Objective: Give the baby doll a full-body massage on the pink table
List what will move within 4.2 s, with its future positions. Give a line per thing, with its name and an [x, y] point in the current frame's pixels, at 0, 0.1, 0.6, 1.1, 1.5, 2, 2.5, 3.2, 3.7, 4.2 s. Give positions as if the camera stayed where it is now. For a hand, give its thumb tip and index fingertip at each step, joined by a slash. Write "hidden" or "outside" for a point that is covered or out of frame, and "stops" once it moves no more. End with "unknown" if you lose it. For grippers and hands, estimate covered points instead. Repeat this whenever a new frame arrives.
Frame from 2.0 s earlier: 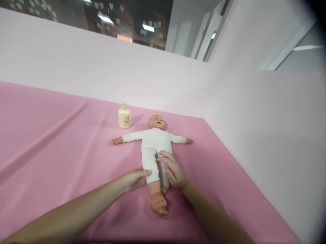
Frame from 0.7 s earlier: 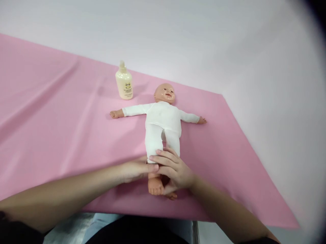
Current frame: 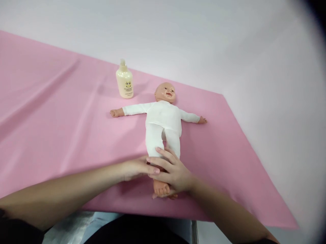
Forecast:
left hand: [162, 173]/[172, 157] [161, 176]/[172, 155] [156, 183]/[171, 163] [159, 177]/[167, 163] [159, 176]/[168, 160] [158, 175]/[166, 159] [161, 176]/[170, 159] [160, 174]/[167, 166] [159, 169]/[166, 162] [157, 167]/[161, 167]
right hand: [153, 196]/[150, 176] [154, 202]/[151, 177] [163, 196]/[155, 180] [165, 193]/[155, 180] [166, 192]/[156, 178] [169, 191]/[157, 177] [156, 191]/[154, 175] [159, 189]/[158, 179] [158, 197]/[166, 177] [160, 187]/[163, 181]

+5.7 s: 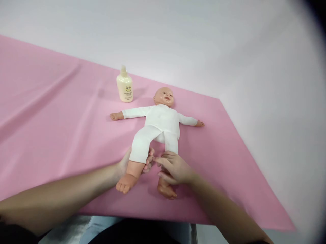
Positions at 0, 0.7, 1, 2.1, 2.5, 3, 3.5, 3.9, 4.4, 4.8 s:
left hand: [146, 148]/[150, 155] [150, 150]/[147, 132] [157, 187]/[163, 187] [157, 186]/[163, 189] [156, 184]/[160, 189] [158, 173]/[163, 180] [153, 157]/[162, 163] [151, 157]/[161, 160] [152, 155]/[162, 159] [152, 158]/[163, 162]
right hand: [158, 174]/[153, 163] [170, 167]/[166, 166] [172, 166]/[167, 166] [159, 182]/[159, 177] [163, 196]/[164, 183] [181, 198]/[170, 191] [165, 200]/[169, 171] [165, 179]/[163, 164] [167, 173]/[166, 172] [169, 170]/[172, 174]

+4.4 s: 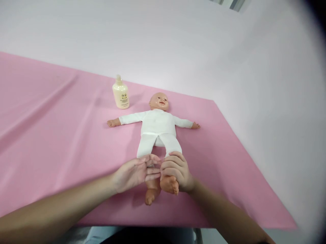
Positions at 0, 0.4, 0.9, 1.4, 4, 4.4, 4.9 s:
left hand: [147, 159]/[158, 161] [148, 161]/[159, 164] [148, 162]/[160, 165] [148, 162]/[163, 161] [144, 158]/[164, 162] stops
right hand: [164, 175]/[162, 174] [166, 172]/[168, 176] [161, 191]/[168, 174] [165, 184]/[167, 181] unknown

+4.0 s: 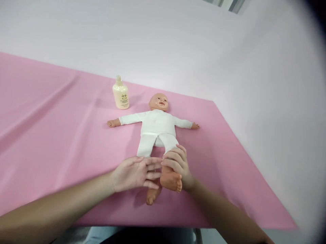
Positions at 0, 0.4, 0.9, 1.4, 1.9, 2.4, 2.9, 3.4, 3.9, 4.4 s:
left hand: [144, 158]/[164, 162] [145, 159]/[164, 164] [146, 160]/[165, 163] [146, 161]/[164, 164] [147, 164]/[166, 163] [148, 165]/[165, 165] [148, 164]/[166, 164] [145, 161]/[164, 163] [147, 162]/[166, 164] [147, 166]/[167, 166]

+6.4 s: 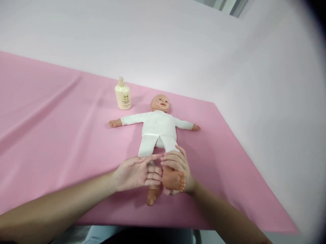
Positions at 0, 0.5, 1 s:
left hand: [146, 158]/[164, 157] [148, 164]/[164, 165] [151, 174]/[163, 179]

